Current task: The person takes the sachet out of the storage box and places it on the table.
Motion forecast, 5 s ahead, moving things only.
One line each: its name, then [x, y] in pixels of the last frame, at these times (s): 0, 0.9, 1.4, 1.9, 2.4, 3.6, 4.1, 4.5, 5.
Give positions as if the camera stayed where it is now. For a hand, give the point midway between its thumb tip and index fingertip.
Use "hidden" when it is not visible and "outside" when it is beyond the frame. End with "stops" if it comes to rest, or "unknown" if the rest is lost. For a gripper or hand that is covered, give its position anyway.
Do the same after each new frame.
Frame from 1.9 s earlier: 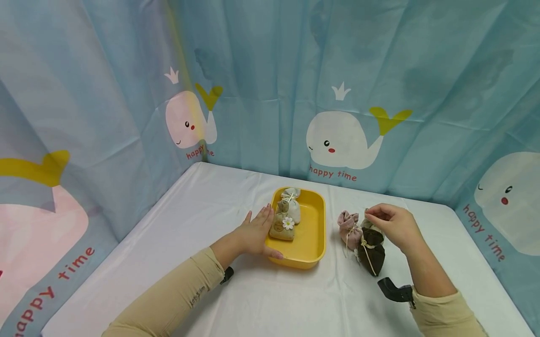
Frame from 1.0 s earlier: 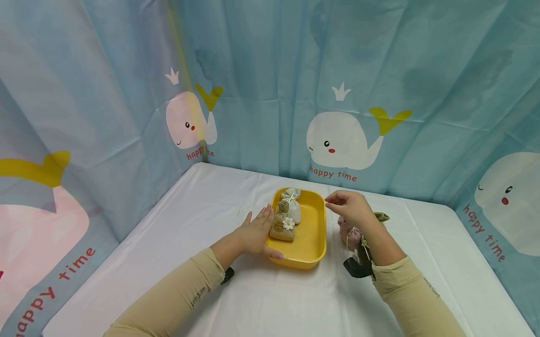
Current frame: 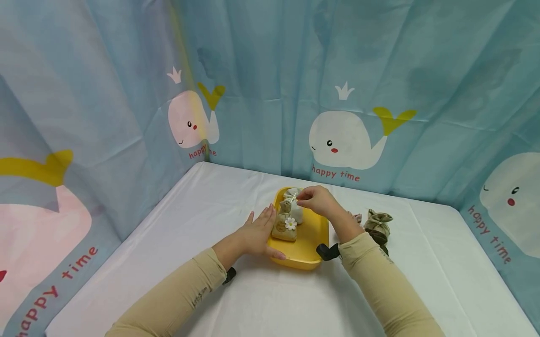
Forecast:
tan sachet with white flower: [285, 226] [285, 226] [285, 226] [285, 226] [287, 227] [295, 224] [299, 221] [306, 219] [317, 213]
right hand: [292, 202] [281, 206] [281, 208] [281, 208] [286, 210] [295, 210] [300, 206] [305, 203] [321, 196]

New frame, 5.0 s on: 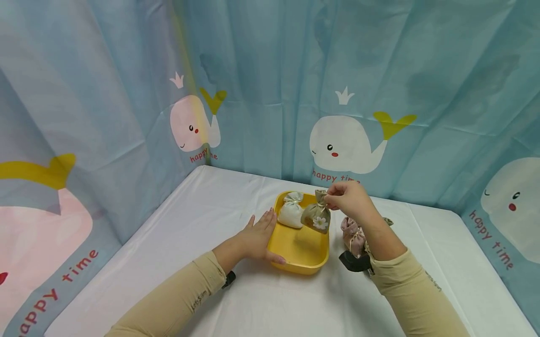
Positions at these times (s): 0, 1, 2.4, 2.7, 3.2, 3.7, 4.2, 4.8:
tan sachet with white flower: [316, 216] [374, 213] [412, 249] [408, 253] [401, 258] [400, 262] [400, 261] [400, 256]
right hand: [321, 199] [385, 194] [424, 233] [420, 238] [400, 241] [391, 249] [392, 247] [399, 235]

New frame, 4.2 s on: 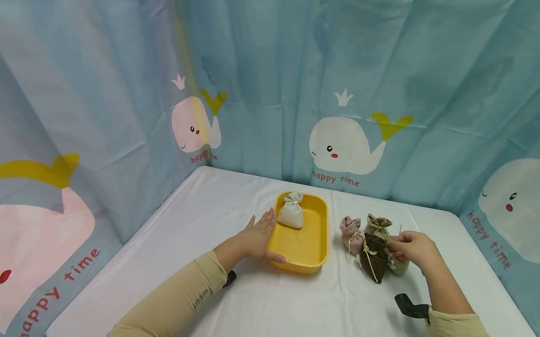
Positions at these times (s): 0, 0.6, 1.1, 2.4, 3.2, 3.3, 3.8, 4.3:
tan sachet with white flower: [398, 260] [396, 249] stops
right hand: [390, 247] [397, 235] [375, 208] [313, 188] [301, 196] [299, 195] [295, 195] [293, 199]

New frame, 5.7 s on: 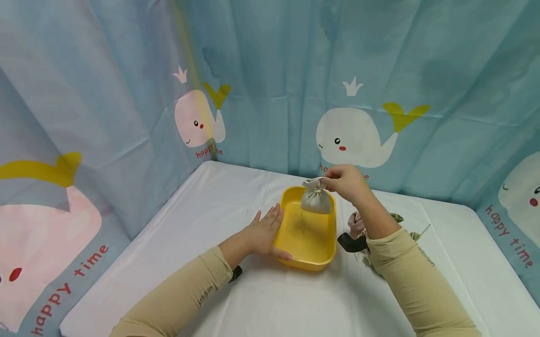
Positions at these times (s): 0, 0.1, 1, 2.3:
white cloth sachet: [316, 198] [318, 197] [358, 223] [366, 262]
right hand: [318, 182] [321, 181] [366, 205] [378, 251]

